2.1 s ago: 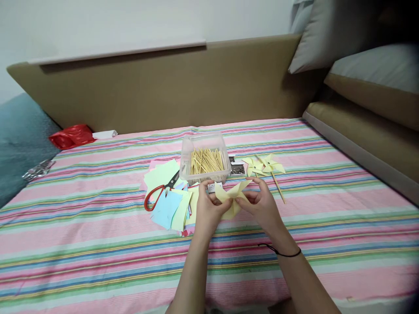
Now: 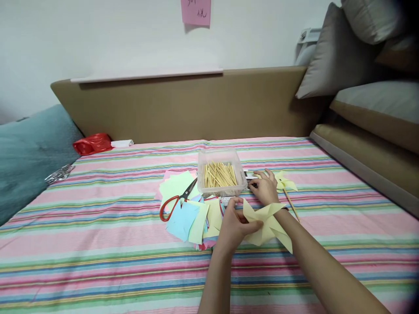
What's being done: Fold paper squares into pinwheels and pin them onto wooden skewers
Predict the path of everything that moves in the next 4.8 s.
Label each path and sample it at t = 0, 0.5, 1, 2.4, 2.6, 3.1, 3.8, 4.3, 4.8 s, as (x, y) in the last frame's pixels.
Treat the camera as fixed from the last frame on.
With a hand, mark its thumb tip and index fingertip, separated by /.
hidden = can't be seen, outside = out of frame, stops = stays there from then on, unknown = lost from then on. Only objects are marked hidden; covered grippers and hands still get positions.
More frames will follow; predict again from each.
yellow paper pinwheel: (265, 223) (264, 221) (263, 221) (244, 203) stops
left hand: (265, 223)/(244, 205) (263, 220)/(242, 204) (262, 220)/(243, 204) (248, 203)/(226, 196) (249, 204)/(227, 196) (251, 207)/(229, 196) stops
right hand: (251, 184)/(249, 187) (252, 184)/(250, 187) (256, 182)/(256, 185) (264, 205)/(262, 206) (261, 206)/(260, 209) (255, 208)/(254, 211) (257, 208)/(254, 211) (257, 208)/(258, 208) (256, 207)/(256, 210)

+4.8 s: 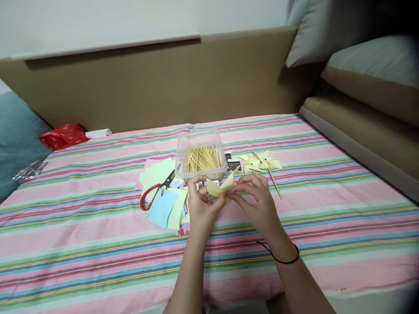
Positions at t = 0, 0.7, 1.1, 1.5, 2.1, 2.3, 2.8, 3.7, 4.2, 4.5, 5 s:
yellow paper pinwheel: (221, 188) (223, 188) (222, 188) (222, 188) (223, 188) (223, 188) (225, 190) (226, 194) (228, 196) (225, 191) (229, 191)
right hand: (230, 192)/(230, 195) (232, 191)/(232, 194) (232, 191)/(232, 194) (231, 193)/(232, 195) (231, 192)/(232, 195) (231, 192)/(233, 195) (231, 193)/(243, 186) (231, 194)/(246, 177) (231, 195)/(248, 178) (231, 194)/(245, 175) (234, 190)/(245, 175)

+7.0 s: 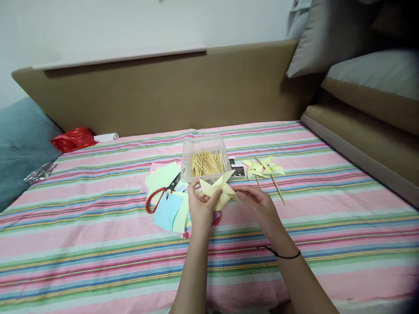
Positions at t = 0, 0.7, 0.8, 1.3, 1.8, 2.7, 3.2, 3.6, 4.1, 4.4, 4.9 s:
yellow paper pinwheel: (220, 190) (212, 188) (205, 186) (163, 194) (156, 200) (192, 196) (210, 193) (215, 195) (217, 209) (216, 210) (212, 211)
wooden skewer: hidden hidden hidden hidden hidden (236, 194) (231, 199) (232, 200) (228, 203) (227, 205) (225, 208)
left hand: (222, 189)/(202, 180) (210, 186)/(192, 177) (201, 185)/(185, 177) (163, 193)/(156, 184) (154, 199)/(149, 186) (190, 195)/(181, 176) (211, 193)/(203, 176) (215, 195)/(205, 176) (214, 201)/(202, 177) (214, 202)/(202, 178) (209, 201)/(201, 177)
right hand: (238, 192)/(233, 189) (246, 188)/(244, 185) (240, 190)/(238, 187) (207, 163)/(200, 164) (199, 172)/(199, 166) (231, 203)/(230, 203) (229, 202)/(225, 199) (230, 202)/(227, 199) (229, 205)/(223, 204) (229, 207)/(224, 205) (227, 209)/(221, 207)

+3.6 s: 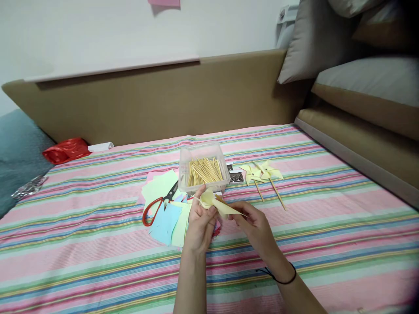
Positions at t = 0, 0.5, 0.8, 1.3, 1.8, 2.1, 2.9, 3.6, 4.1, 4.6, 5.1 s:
yellow paper pinwheel: (215, 205) (218, 220) (217, 222) (212, 224) (212, 224) (212, 222) (212, 226) stops
wooden skewer: (232, 209) (229, 214) (228, 215) (226, 219) (225, 219) (225, 216) (224, 219) (225, 218) (225, 219) stops
left hand: (215, 205)/(204, 185) (215, 213)/(201, 187) (215, 213)/(201, 187) (210, 213)/(200, 187) (210, 209)/(200, 187) (210, 213)/(198, 189) (205, 209)/(198, 190) (206, 210)/(198, 191) (205, 212)/(199, 194) stops
right hand: (231, 212)/(228, 209) (230, 216)/(224, 214) (230, 218)/(225, 216) (228, 220)/(222, 218) (229, 222)/(222, 217) (232, 221)/(223, 213) (233, 222)/(223, 215) stops

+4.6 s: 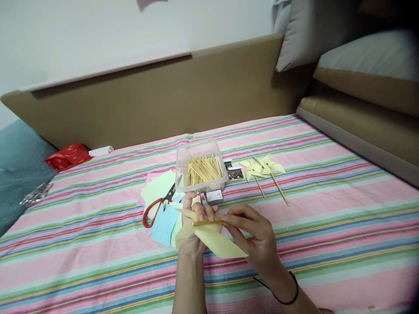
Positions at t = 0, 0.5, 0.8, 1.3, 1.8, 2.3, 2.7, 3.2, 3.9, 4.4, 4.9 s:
yellow paper pinwheel: (206, 231) (206, 232) (208, 225) (201, 195) (203, 189) (207, 185) (213, 178) (212, 177) (215, 176) (217, 174) (212, 173)
wooden skewer: (220, 222) (220, 223) (221, 219) (216, 215) (216, 211) (220, 208) (223, 204) (223, 200) (225, 198) (227, 198) (223, 196)
metal thumbtack: hidden hidden hidden hidden (203, 189) (207, 185) (213, 178) (212, 177) (215, 176) (217, 174) (213, 173)
left hand: (198, 213)/(195, 196) (198, 212)/(195, 197) (203, 214)/(194, 192) (202, 194)/(190, 187) (183, 192)/(188, 191) (195, 194)/(194, 194) (218, 197)/(216, 200) (203, 192)/(204, 197) (200, 192)/(206, 200) (216, 195)/(218, 200) (231, 201)/(231, 203)
right hand: (230, 222)/(218, 218) (229, 222)/(218, 220) (228, 222)/(218, 217) (224, 232)/(218, 231) (224, 230)/(223, 235) (227, 226)/(225, 229) (227, 223)/(226, 226) (230, 221)/(228, 224) (231, 219)/(228, 221) stops

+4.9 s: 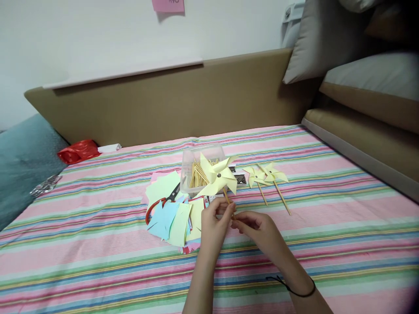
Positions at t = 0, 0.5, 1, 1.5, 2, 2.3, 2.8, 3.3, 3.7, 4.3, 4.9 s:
yellow paper pinwheel: (219, 175) (251, 157) (286, 171) (285, 174) (284, 172) (285, 171) (284, 175) stops
wooden skewer: (227, 198) (258, 187) (295, 193) (296, 191) (292, 191) stops
metal thumbtack: (219, 175) (251, 157) (286, 171) (285, 170) (284, 170) (285, 170) (284, 174) stops
left hand: (235, 204)/(235, 206) (242, 211)/(242, 210) (248, 239)/(247, 228) (248, 241)/(247, 227) (247, 237)/(247, 227) (251, 237)/(252, 232) (208, 208)/(213, 203) (172, 223)/(167, 220) (172, 223)/(172, 220) (178, 220)/(175, 223) (164, 227)/(176, 219)
right hand: (233, 220)/(230, 224) (260, 203)/(257, 204) (302, 206)/(303, 211) (301, 201)/(303, 202) (294, 204)/(297, 201) (292, 202)/(294, 202) (272, 196)/(270, 199) (252, 201)/(251, 203) (247, 203)/(247, 208) (223, 215)/(218, 213) (199, 236)/(196, 235)

